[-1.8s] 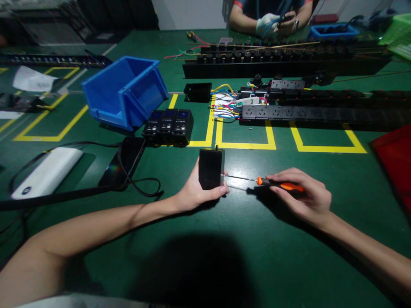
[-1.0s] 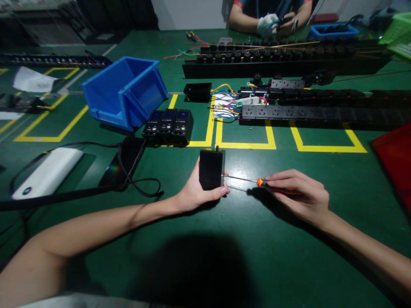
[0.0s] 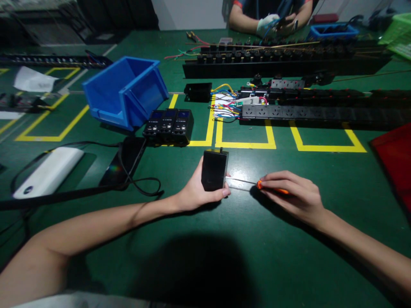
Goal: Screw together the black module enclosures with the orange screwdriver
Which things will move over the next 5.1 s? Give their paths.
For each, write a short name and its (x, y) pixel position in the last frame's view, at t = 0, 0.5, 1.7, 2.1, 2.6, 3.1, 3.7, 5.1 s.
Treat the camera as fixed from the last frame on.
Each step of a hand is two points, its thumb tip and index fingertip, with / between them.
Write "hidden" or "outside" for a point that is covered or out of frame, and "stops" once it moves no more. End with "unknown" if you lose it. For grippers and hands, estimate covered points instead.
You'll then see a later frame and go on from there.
black module enclosure: (215, 170) (217, 174) (214, 171) (214, 172) (213, 169) (214, 171) (214, 170) (229, 201)
left hand: (232, 194)/(221, 168) (231, 199)/(221, 169) (232, 194)/(221, 168) (231, 194)/(220, 168) (231, 191)/(221, 166) (230, 194)/(220, 167) (232, 192)/(222, 166) (240, 217)/(245, 177)
right hand: (266, 194)/(260, 188) (266, 196)/(260, 188) (268, 191)/(268, 183) (266, 186)/(265, 181) (271, 184)/(269, 180) (267, 185)/(265, 182) (268, 180)/(268, 178) (241, 201)/(221, 190)

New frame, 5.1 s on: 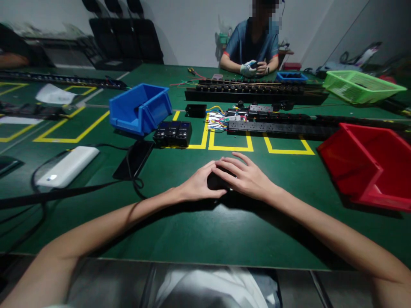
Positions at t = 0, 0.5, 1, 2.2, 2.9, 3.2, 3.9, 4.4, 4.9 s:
black module enclosure: (218, 181) (220, 183) (222, 193) (222, 196) (225, 193) (224, 189) (220, 195) stops
left hand: (226, 191)/(229, 165) (225, 201)/(222, 171) (223, 209)/(223, 179) (221, 216)/(221, 178) (223, 208)/(222, 179) (222, 205)/(222, 179) (223, 209)/(223, 175) (222, 207)/(224, 185) (222, 205)/(224, 186)
right hand: (227, 181)/(213, 171) (222, 199)/(226, 180) (226, 207)/(226, 179) (231, 208)/(229, 183) (230, 206)/(229, 182) (229, 201)/(229, 179) (237, 199)/(229, 177) (229, 202)/(224, 183) (228, 204)/(222, 185)

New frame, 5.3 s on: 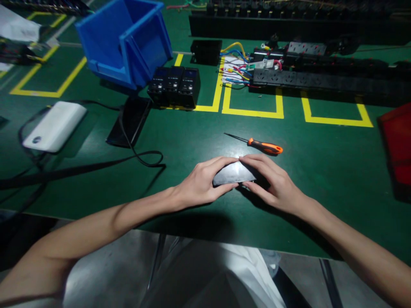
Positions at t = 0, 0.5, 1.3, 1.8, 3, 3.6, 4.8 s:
black module enclosure: (234, 175) (236, 170) (233, 163) (238, 177) (238, 173) (236, 172) (208, 156)
orange and black screwdriver: (255, 144) (255, 144) (255, 144) (255, 144) (255, 144) (255, 144) (268, 167)
left hand: (236, 186)/(241, 162) (234, 184)/(234, 159) (235, 178)/(226, 147) (242, 197)/(246, 159) (243, 188)/(245, 155) (242, 186)/(244, 156) (226, 163)/(214, 134)
right hand: (245, 186)/(239, 160) (245, 181)/(243, 157) (249, 177)/(248, 156) (244, 193)/(247, 160) (245, 183)/(248, 153) (248, 181)/(246, 150) (267, 174)/(266, 165)

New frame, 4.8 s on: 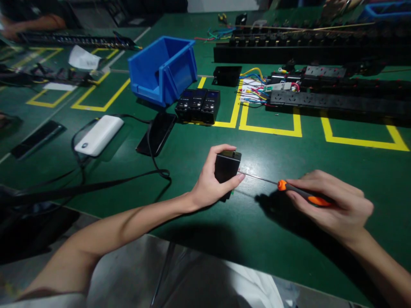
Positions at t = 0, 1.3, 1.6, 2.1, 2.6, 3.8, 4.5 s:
orange and black screwdriver: (288, 187) (284, 193) (285, 193) (286, 185) (279, 190) (278, 187) (285, 187)
left hand: (244, 179)/(233, 151) (241, 182)/(239, 156) (243, 185)/(239, 159) (241, 174)/(233, 153) (239, 176)/(232, 153) (239, 180)/(232, 151) (238, 180)/(231, 149)
right hand: (286, 194)/(286, 186) (277, 194)/(277, 200) (280, 201)/(274, 196) (297, 182)/(279, 182) (285, 197)/(279, 189) (291, 174)/(272, 192) (301, 175)/(277, 184)

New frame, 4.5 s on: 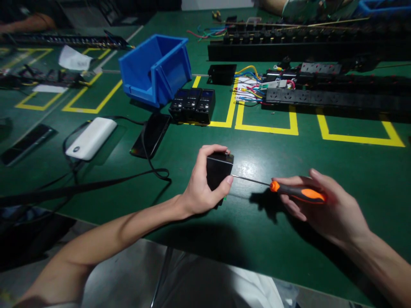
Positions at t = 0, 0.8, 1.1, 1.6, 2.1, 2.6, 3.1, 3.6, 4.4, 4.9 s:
right hand: (298, 174)/(273, 185) (299, 188)/(282, 182) (285, 190)/(273, 197) (308, 174)/(276, 182) (290, 197)/(279, 187) (282, 194)/(267, 198) (292, 193)/(277, 180) (289, 198)/(274, 181) (291, 199)/(275, 179) (283, 179)/(286, 215)

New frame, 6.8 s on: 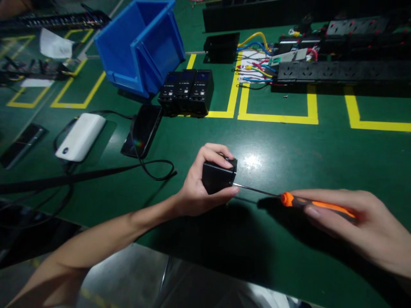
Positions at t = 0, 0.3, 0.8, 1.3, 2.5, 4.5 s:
black module enclosure: (218, 177) (218, 176) (218, 177) (219, 173) (237, 215) (223, 183)
orange and black screwdriver: (295, 201) (295, 201) (293, 200) (291, 198) (285, 203) (308, 221)
left hand: (240, 193)/(227, 167) (240, 193)/(228, 166) (240, 195)/(227, 167) (239, 193)/(225, 162) (251, 210)/(254, 192) (240, 204)/(237, 168)
right hand: (301, 210)/(282, 200) (312, 211)/(294, 193) (293, 208)/(280, 206) (298, 206)/(289, 200) (259, 220)/(266, 201) (328, 243)/(317, 238)

